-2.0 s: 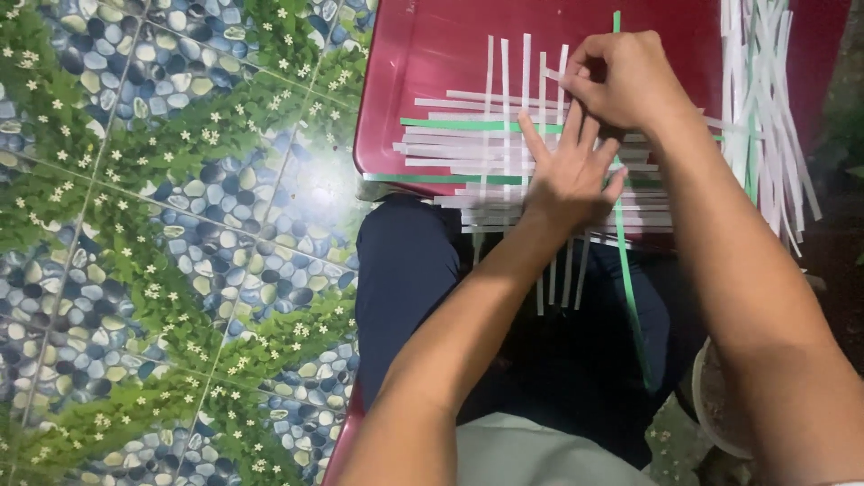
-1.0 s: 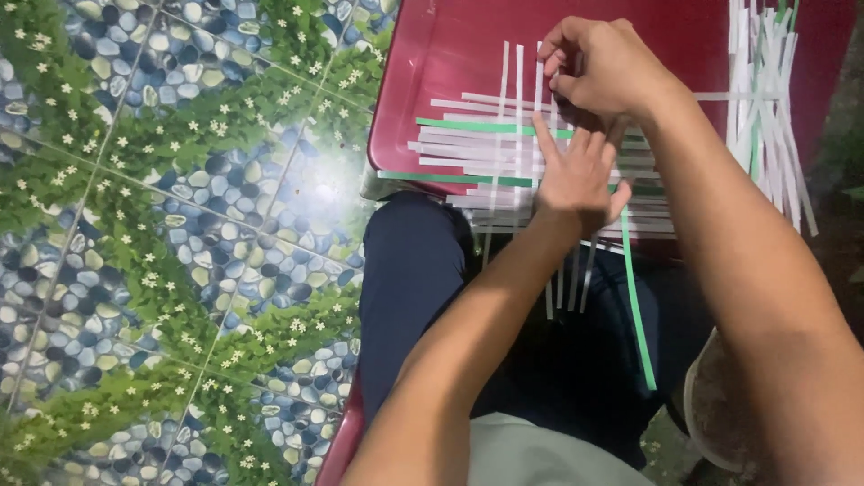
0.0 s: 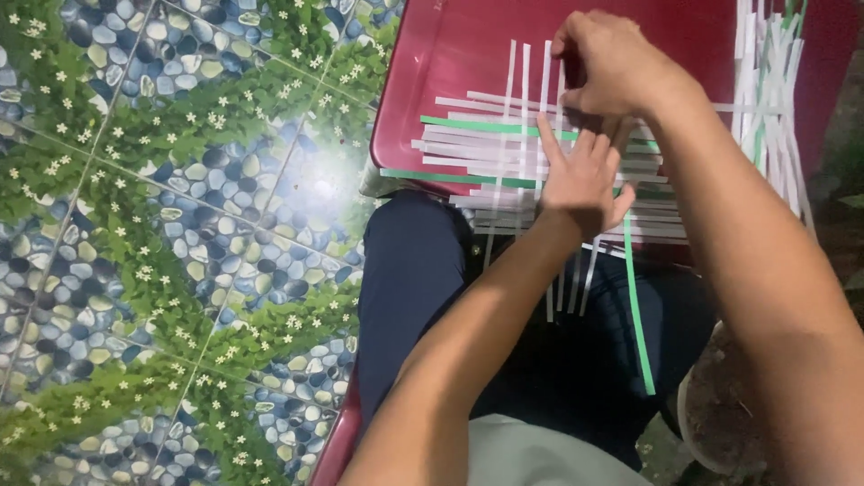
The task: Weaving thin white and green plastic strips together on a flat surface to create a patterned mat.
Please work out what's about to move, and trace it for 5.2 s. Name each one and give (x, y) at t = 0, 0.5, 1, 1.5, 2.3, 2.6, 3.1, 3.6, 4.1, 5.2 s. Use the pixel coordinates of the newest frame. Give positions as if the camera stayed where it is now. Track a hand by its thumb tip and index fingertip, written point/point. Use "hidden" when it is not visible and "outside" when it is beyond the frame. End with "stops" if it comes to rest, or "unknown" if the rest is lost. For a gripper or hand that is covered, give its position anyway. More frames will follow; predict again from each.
thin white plastic strip: (672, 105) (674, 103) (671, 103) (673, 101) (664, 103) (661, 100) (659, 98) (658, 98) (658, 94) (658, 103)
left hand: (636, 185)/(604, 159) (637, 184)/(610, 150) (637, 184)/(606, 154) (644, 180)/(626, 123) (641, 179)/(623, 126) (642, 179)/(626, 125) (640, 179)/(622, 129) (642, 179)/(625, 128) (642, 178)/(627, 124) (641, 177)/(617, 133)
right hand: (569, 101)/(562, 52) (558, 113)/(560, 49) (562, 117)/(562, 55) (576, 104)/(563, 67) (569, 102)/(558, 81) (569, 97)/(560, 83) (567, 104)/(561, 87) (564, 96)/(553, 82) (573, 95)/(552, 89) (577, 89)/(564, 34)

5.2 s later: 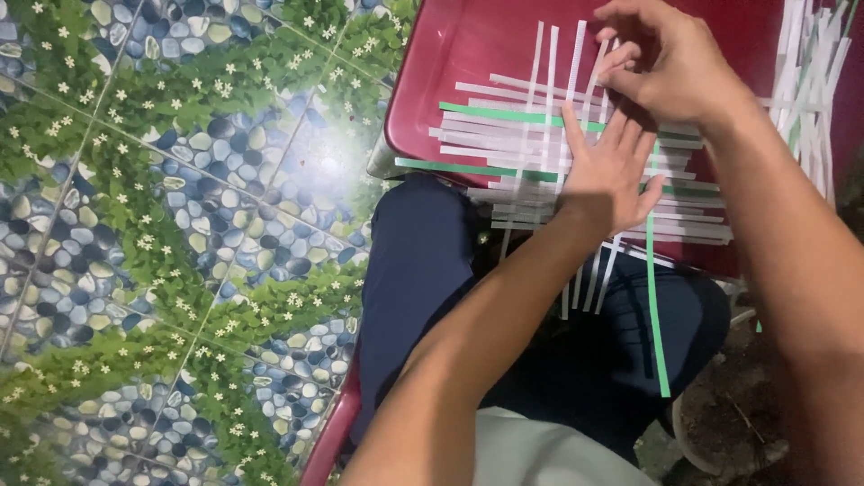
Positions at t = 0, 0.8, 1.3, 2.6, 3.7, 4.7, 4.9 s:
left hand: (667, 175)/(645, 126) (667, 180)/(641, 134) (671, 177)/(663, 104) (651, 159)/(656, 103) (655, 158)/(652, 99) (645, 165)/(623, 151) (645, 163)/(625, 148)
right hand: (608, 77)/(600, 15) (638, 69)/(639, 42) (694, 97)/(686, 94) (652, 198)/(657, 169) (691, 123)/(679, 103) (607, 78)/(605, 69) (603, 72)/(602, 64)

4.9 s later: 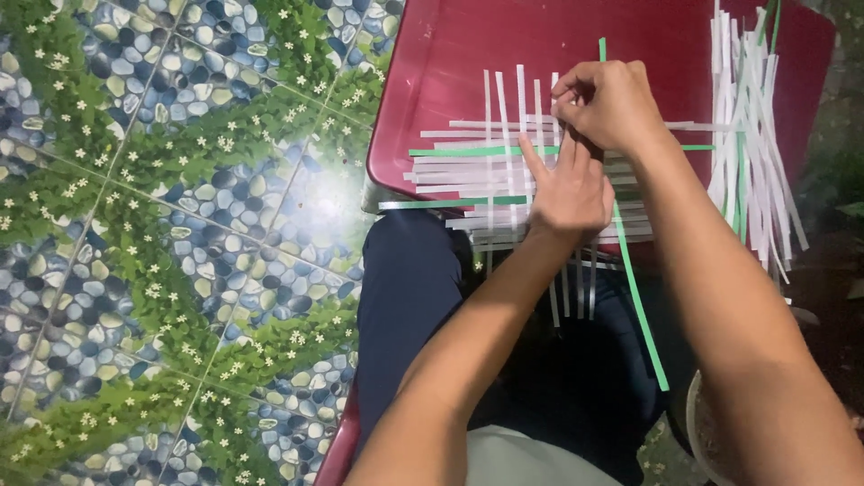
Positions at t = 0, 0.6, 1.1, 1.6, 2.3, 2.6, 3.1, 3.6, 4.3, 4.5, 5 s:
left hand: (604, 178)/(588, 167) (605, 183)/(588, 183) (608, 178)/(591, 163) (606, 185)/(590, 165) (604, 190)/(585, 186) (603, 188)/(589, 180) (610, 181)/(589, 184) (614, 180)/(590, 179) (611, 182)/(588, 156) (613, 182)/(589, 175) (614, 180)/(589, 169)
right hand: (556, 103)/(555, 97) (550, 114)/(544, 104) (540, 110)/(546, 92) (531, 117)/(518, 86) (539, 102)/(532, 88) (533, 104)/(533, 93) (541, 108)/(543, 100) (537, 110)/(531, 96) (538, 116)/(543, 120) (537, 114)/(548, 119) (538, 114)/(560, 115)

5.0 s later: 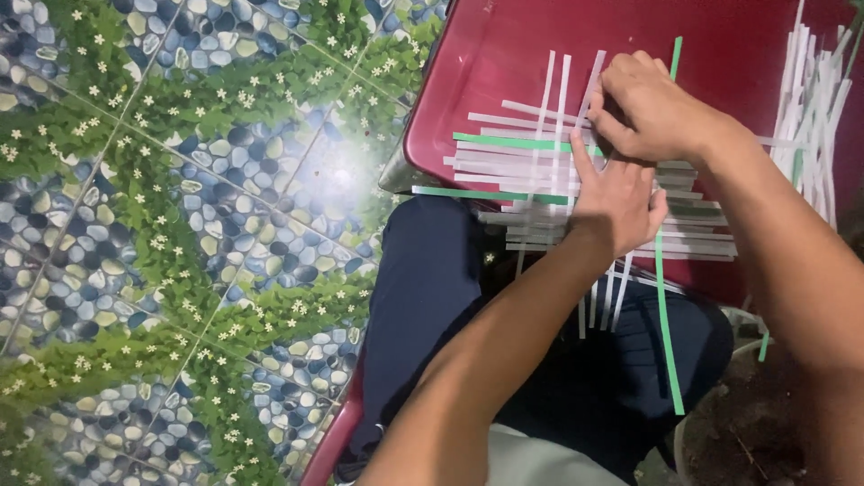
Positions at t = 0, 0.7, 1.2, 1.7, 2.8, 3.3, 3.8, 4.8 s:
thin white plastic strip: (698, 134) (696, 129) (696, 127) (698, 129) (689, 129) (683, 93) stops
left hand: (664, 193)/(635, 177) (665, 193)/(640, 167) (665, 192)/(640, 165) (666, 194)/(639, 163) (660, 195)/(626, 202) (664, 196)/(638, 178) (667, 195)/(634, 176) (668, 195)/(630, 175)
right hand: (593, 112)/(617, 116) (597, 120)/(612, 121) (598, 126)/(599, 120) (599, 125)/(595, 118) (589, 124)/(578, 106) (568, 119)/(575, 86) (577, 112)/(568, 83) (581, 106)/(560, 75)

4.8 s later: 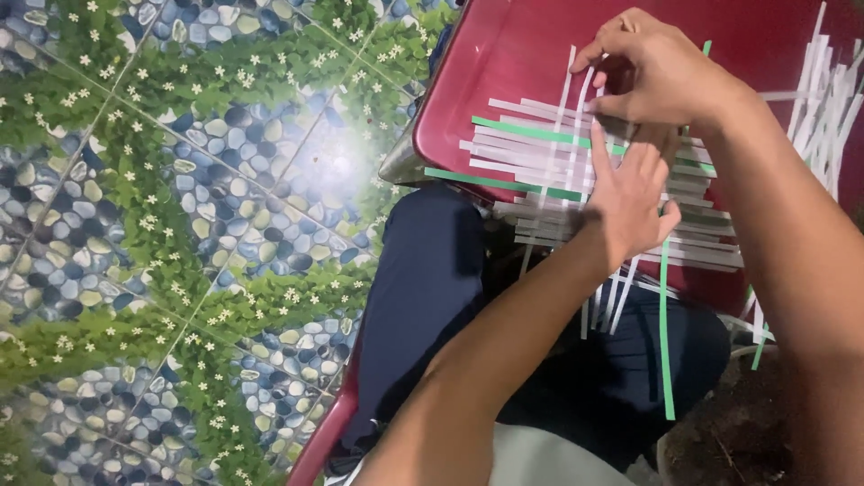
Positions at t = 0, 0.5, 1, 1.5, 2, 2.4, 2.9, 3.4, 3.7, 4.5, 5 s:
thin white plastic strip: (705, 100) (696, 107) (697, 103) (700, 107) (699, 105) (694, 106) (693, 104) (683, 72) (679, 77) stops
left hand: (679, 201)/(640, 178) (677, 202)/(640, 180) (677, 201)/(643, 177) (677, 213)/(639, 177) (674, 206)/(632, 189) (674, 206)/(642, 170) (676, 202)/(627, 205) (677, 200)/(657, 156) (675, 202)/(659, 153) (681, 200)/(657, 180) (681, 202)/(647, 165)
right hand: (597, 105)/(578, 72) (587, 111)/(582, 85) (598, 106)/(583, 82) (594, 107)/(599, 74) (596, 104)/(604, 80) (592, 103)/(574, 86) (585, 109)/(589, 108) (569, 104)/(573, 98) (565, 100)/(564, 93) (554, 101)/(564, 101) (629, 79)/(600, 70)

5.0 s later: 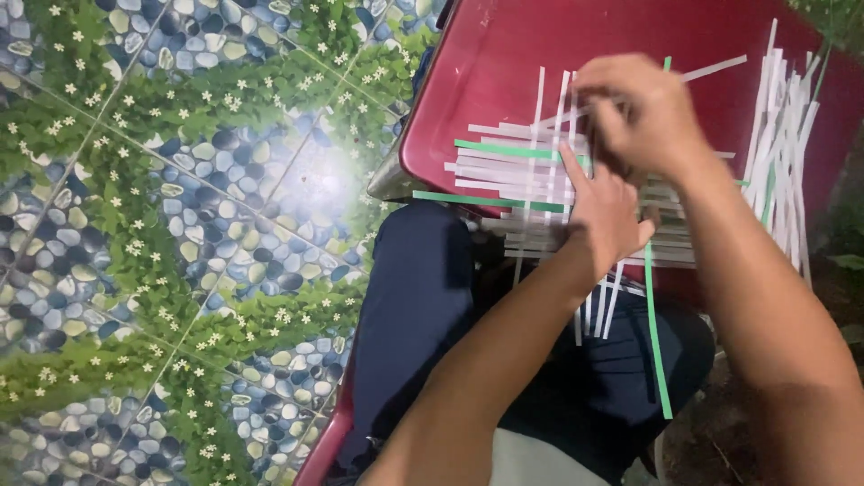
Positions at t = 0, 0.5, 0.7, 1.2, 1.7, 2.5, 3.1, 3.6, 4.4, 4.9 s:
thin white plastic strip: (640, 89) (640, 90) (635, 101) (637, 104) (625, 110) (612, 106) (608, 104) (611, 108) (625, 115) (632, 121)
left hand: (655, 208)/(622, 175) (658, 204)/(645, 138) (659, 204)/(644, 138) (659, 204)/(645, 139) (658, 203)/(646, 138) (654, 210)/(617, 186) (660, 212)/(620, 168) (654, 210)/(616, 189) (651, 209)/(619, 187) (652, 210)/(624, 173)
right hand: (599, 96)/(572, 88) (691, 93)/(687, 48) (683, 96)/(684, 57) (687, 100)/(691, 72) (675, 124)/(654, 108) (610, 94)/(605, 75) (574, 80)/(572, 79) (577, 85)/(574, 85) (583, 88)/(579, 89) (584, 88)/(582, 93)

